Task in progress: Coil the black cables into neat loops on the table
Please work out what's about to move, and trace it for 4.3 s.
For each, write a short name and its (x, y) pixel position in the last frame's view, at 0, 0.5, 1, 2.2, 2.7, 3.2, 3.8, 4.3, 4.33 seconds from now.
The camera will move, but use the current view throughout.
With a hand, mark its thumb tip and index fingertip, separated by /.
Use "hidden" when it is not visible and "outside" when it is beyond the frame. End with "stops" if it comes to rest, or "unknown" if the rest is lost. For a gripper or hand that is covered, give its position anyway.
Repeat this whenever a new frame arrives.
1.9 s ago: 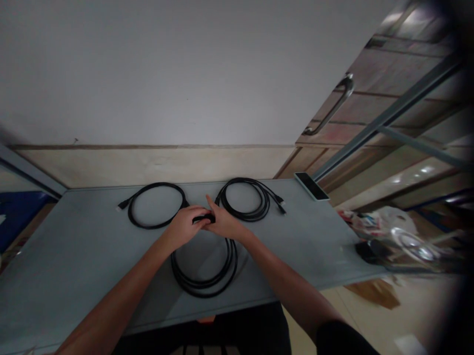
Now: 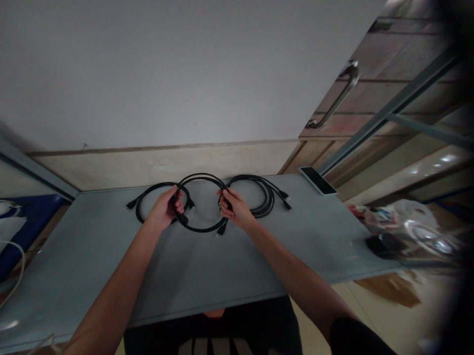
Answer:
black HDMI cable: (201, 203) (194, 201) (165, 196) (163, 204) stops
black HDMI cable: (250, 196) (250, 196) (250, 196) (250, 196) (251, 196) (253, 188) (236, 197) (232, 213) (230, 214)
left hand: (179, 187)/(183, 195) (170, 183)/(171, 191) (145, 188)/(149, 188) (209, 193)/(211, 194) (231, 185)/(228, 186) (235, 175)/(237, 177) (219, 187)/(218, 185) (209, 197)/(210, 196) (207, 198)/(208, 197)
right hand: (223, 191)/(219, 194) (221, 200)/(218, 201) (186, 190)/(185, 180) unknown

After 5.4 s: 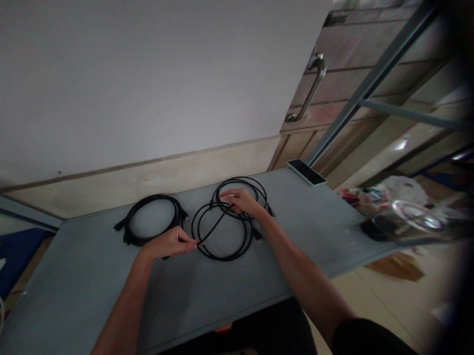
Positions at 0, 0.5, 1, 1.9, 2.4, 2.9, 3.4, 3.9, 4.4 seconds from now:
black HDMI cable: (223, 231) (224, 226) (220, 233) (219, 204) (216, 207) (209, 222) (210, 210) (203, 189) (198, 199)
left hand: (197, 246)/(199, 249) (180, 229)/(188, 220) (196, 221)/(201, 213) (153, 211)/(158, 207) (172, 207)/(174, 196) (185, 213)/(184, 207) (171, 209)/(174, 209) unknown
right hand: (224, 197)/(222, 198) (229, 200)/(223, 198) (219, 212)/(212, 209) (244, 186)/(237, 180) (230, 193)/(222, 186) (215, 210)/(205, 204) (229, 197)/(223, 197) (240, 187)/(235, 185) (231, 204)/(227, 202)

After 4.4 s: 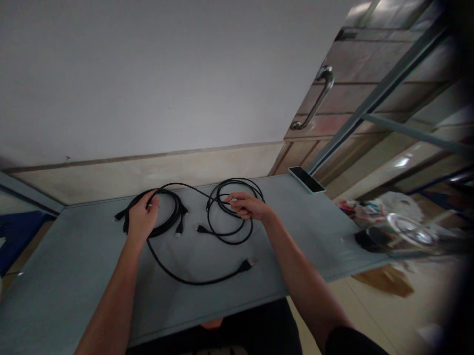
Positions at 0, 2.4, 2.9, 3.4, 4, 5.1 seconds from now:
black HDMI cable: (200, 195) (194, 171) (193, 188) (182, 185) (181, 191) (164, 179)
left hand: (158, 198)/(158, 191) (159, 198)/(158, 189) (163, 200)/(165, 195) (128, 194)/(131, 191) (142, 195)/(143, 190) (140, 208)/(147, 188)
right hand: (231, 203)/(227, 202) (240, 189)/(233, 187) (232, 198)/(229, 201) (260, 184)/(253, 181) (250, 190)/(243, 189) (242, 200)/(231, 198)

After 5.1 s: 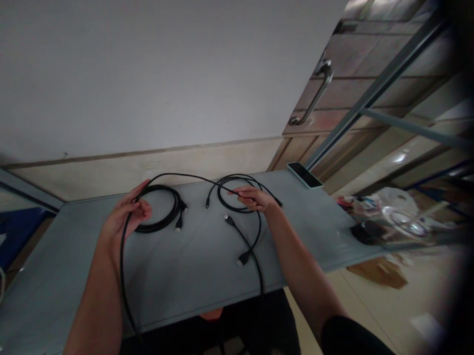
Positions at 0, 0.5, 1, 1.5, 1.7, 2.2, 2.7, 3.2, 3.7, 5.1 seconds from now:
black HDMI cable: (163, 175) (158, 225) (152, 238) (137, 228) (138, 232) (140, 229) (141, 235) (144, 234) (143, 235) (166, 272)
left hand: (140, 203)/(147, 183) (171, 202)/(191, 210) (181, 203)/(184, 207) (157, 199)/(161, 196) (163, 203)/(166, 200) (163, 201)/(166, 196) (165, 198)/(164, 202) (156, 192)/(155, 197) (150, 190)/(151, 196) (149, 192)/(154, 198)
right hand: (241, 195)/(230, 193) (234, 207)/(226, 209) (228, 199)/(221, 202) (232, 208)/(227, 208) (236, 221)/(231, 225) (242, 179)/(238, 176) (238, 178)/(234, 180) (219, 213)/(220, 214) (227, 190)/(226, 193) (198, 191)/(191, 182)

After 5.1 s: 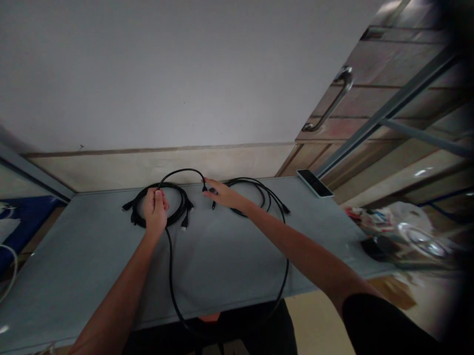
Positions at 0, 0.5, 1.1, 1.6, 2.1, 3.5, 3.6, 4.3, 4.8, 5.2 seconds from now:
black HDMI cable: (171, 271) (219, 250) (215, 241) (217, 230) (218, 235) (228, 238) (230, 241) (224, 229) (225, 245) (223, 238)
left hand: (159, 191)/(163, 197) (167, 190)/(166, 193) (180, 198)/(178, 200) (174, 196)/(174, 196) (178, 194)/(181, 197) (198, 205)/(201, 211) (202, 208)/(204, 214) (195, 204)/(197, 205) (209, 220)/(213, 215) (204, 210)/(205, 207)
right hand: (205, 192)/(200, 183) (237, 184)/(233, 181) (261, 185)/(260, 189) (262, 178)/(258, 176) (235, 200)/(232, 201) (224, 208)/(219, 210) (222, 208)/(218, 212) (237, 192)/(234, 195) (217, 213)/(211, 209) (228, 199)/(227, 201)

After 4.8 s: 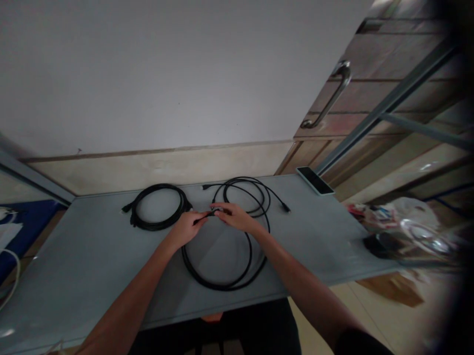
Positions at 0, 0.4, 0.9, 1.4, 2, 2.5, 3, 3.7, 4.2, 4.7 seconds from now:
black HDMI cable: (224, 245) (222, 237) (216, 234) (220, 245) (213, 225) (214, 240) (221, 219) (213, 231) (217, 221) (223, 213)
left hand: (208, 220)/(212, 215) (202, 210)/(204, 207) (194, 206)/(195, 208) (206, 213)/(205, 218) (193, 205)/(193, 209) (200, 211)/(198, 217) (201, 211)/(204, 212) (197, 210)/(198, 213) (199, 209)/(202, 208) (199, 209)/(200, 201)
right hand: (215, 212)/(209, 208) (226, 198)/(225, 200) (226, 203)/(224, 207) (218, 206)/(219, 213) (232, 192)/(231, 197) (221, 204)/(222, 213) (251, 184)/(246, 194) (221, 206)/(221, 209) (231, 192)/(229, 195) (238, 188)/(238, 195)

